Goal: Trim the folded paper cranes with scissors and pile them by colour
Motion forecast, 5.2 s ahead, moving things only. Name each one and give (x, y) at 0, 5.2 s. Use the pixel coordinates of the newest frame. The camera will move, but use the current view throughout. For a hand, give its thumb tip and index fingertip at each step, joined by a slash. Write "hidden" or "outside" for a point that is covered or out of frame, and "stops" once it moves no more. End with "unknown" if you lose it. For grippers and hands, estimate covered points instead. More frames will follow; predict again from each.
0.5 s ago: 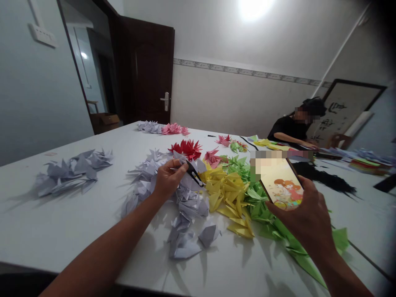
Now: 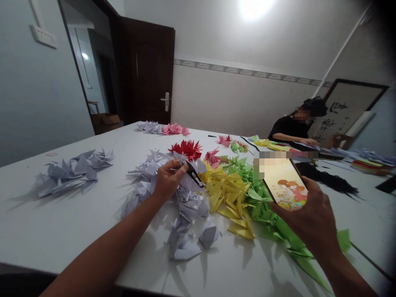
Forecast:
black thread snips: (194, 174) (199, 182)
left hand: (189, 166)/(183, 170) (196, 171)/(191, 175)
right hand: (271, 197)/(299, 176) (244, 218)/(243, 202)

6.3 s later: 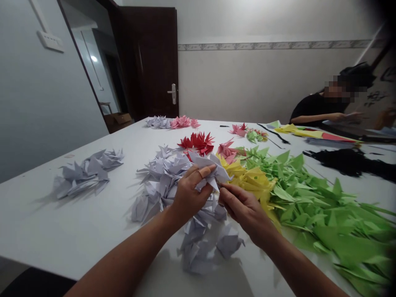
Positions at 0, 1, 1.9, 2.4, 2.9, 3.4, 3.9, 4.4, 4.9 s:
black thread snips: (221, 190) (225, 194) (235, 176) (224, 183) (224, 184) (225, 183) (232, 177) (234, 182) (235, 188)
white paper crane: (212, 170) (217, 175) (207, 168) (209, 169) (209, 170) (209, 170) (203, 167) (201, 167) hidden
left hand: (207, 182)/(216, 167) (213, 183)/(223, 173) (203, 168)/(202, 162) (206, 173)/(207, 167) (207, 174)/(210, 166) (206, 174)/(208, 168) (203, 166)/(195, 152) (184, 169)/(195, 146) (202, 293)/(213, 265)
right hand: (219, 190)/(213, 193) (221, 185)/(228, 203) (234, 180)/(224, 184) (224, 188)/(222, 200) (224, 188)/(223, 199) (224, 187)/(222, 199) (232, 179)/(225, 184) (222, 184)/(223, 175) (223, 193)/(219, 183)

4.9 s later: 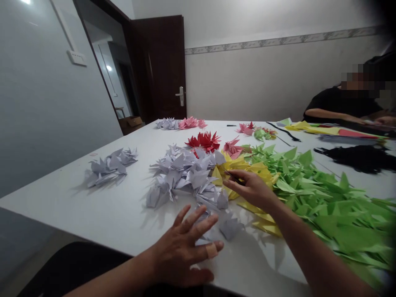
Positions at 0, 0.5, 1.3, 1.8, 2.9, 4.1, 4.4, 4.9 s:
black thread snips: (236, 178) (229, 190) (239, 172) (236, 177) (231, 184) (227, 181) (243, 168) (234, 179)
white paper crane: hidden hidden (185, 153) (215, 172) (210, 165) (215, 166) (204, 159) (212, 167)
small bunch of white paper cranes: (203, 224) (184, 212) stops
left hand: (204, 260)/(213, 238) (159, 185)/(163, 176) (179, 156)/(180, 143) (218, 176)/(220, 162) (208, 165)/(203, 150) (212, 170)/(209, 156) (207, 158)/(201, 153) (215, 167)/(215, 163)
right hand: (224, 182)/(222, 175) (220, 197)/(219, 186) (229, 177)/(228, 173) (226, 177)/(225, 183) (223, 185)/(219, 180) (221, 182)/(224, 192) (238, 172)/(230, 171) (226, 181)/(222, 173)

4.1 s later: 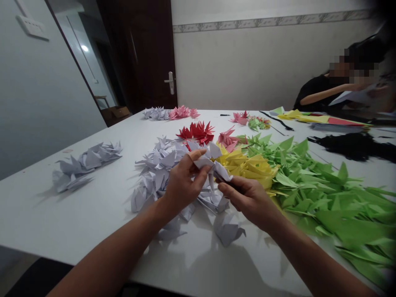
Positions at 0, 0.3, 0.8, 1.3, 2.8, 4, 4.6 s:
black thread snips: (226, 181) (247, 166) (235, 179) (242, 171) (229, 183) (232, 181) (232, 182)
white paper crane: (212, 164) (198, 155) (208, 166) (201, 156) hidden hidden hidden
white paper crane: hidden hidden hidden hidden (72, 174) (212, 170) (215, 174)
left hand: (208, 169)/(205, 151) (202, 154)/(194, 148) (213, 167)/(212, 160) (199, 155)/(198, 149) (88, 176)/(89, 168) (208, 176)/(213, 163) (206, 176)/(217, 166)
right hand: (219, 184)/(222, 194) (241, 172)/(231, 169) (225, 182)/(220, 172) (231, 173)/(227, 167) (220, 185)/(219, 176) (226, 183)/(221, 172) (225, 184)/(220, 173)

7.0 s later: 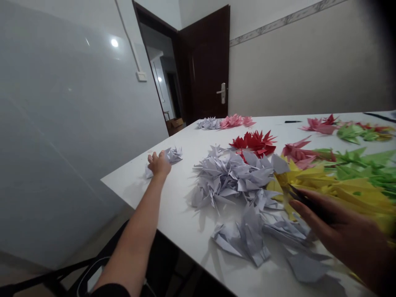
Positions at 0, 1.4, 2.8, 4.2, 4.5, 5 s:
black thread snips: (306, 203) (319, 211) (305, 204) (315, 198) (304, 200) (305, 200)
white paper crane: (158, 160) (281, 185) (285, 183) (263, 169) (269, 176) (270, 177)
left hand: (167, 162)/(165, 153) (277, 189)/(279, 169) (275, 191)/(275, 163) (271, 177)/(265, 173) (278, 182)/(269, 176) (279, 183)/(268, 177)
right hand: (293, 205)/(293, 192) (299, 208)/(293, 199) (289, 201)/(287, 212) (299, 197)/(293, 188) (294, 202)/(284, 193) (295, 202)/(283, 194)

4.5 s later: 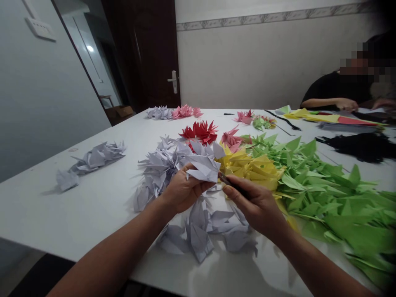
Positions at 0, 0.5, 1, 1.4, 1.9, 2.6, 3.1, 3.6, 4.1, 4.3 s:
black thread snips: (231, 184) (232, 184) (244, 175) (245, 176) (259, 187) (205, 252) (156, 286) (154, 278) (152, 270) (159, 277)
white paper crane: (204, 168) (204, 169) (193, 158) (193, 158) hidden hidden hidden hidden hidden hidden
white paper crane: (67, 179) (67, 179) (67, 179) (67, 179) (67, 179) (57, 187) (71, 178) (79, 177) (87, 176) (77, 183)
small bunch of white paper cranes: (189, 236) (189, 236) (189, 236) (189, 236) (187, 218) (177, 210) stops
left hand: (212, 172)/(206, 167) (213, 174)/(205, 168) (179, 150)/(173, 132) (178, 149)/(179, 137) (192, 232)/(198, 227) (75, 187)/(40, 173) (83, 184)/(70, 169) unknown
right hand: (224, 188)/(218, 181) (225, 188)/(218, 182) (233, 177)/(230, 168) (234, 180)/(233, 170) (240, 185)/(241, 173) (204, 252)/(193, 243) outside/(147, 289) unknown

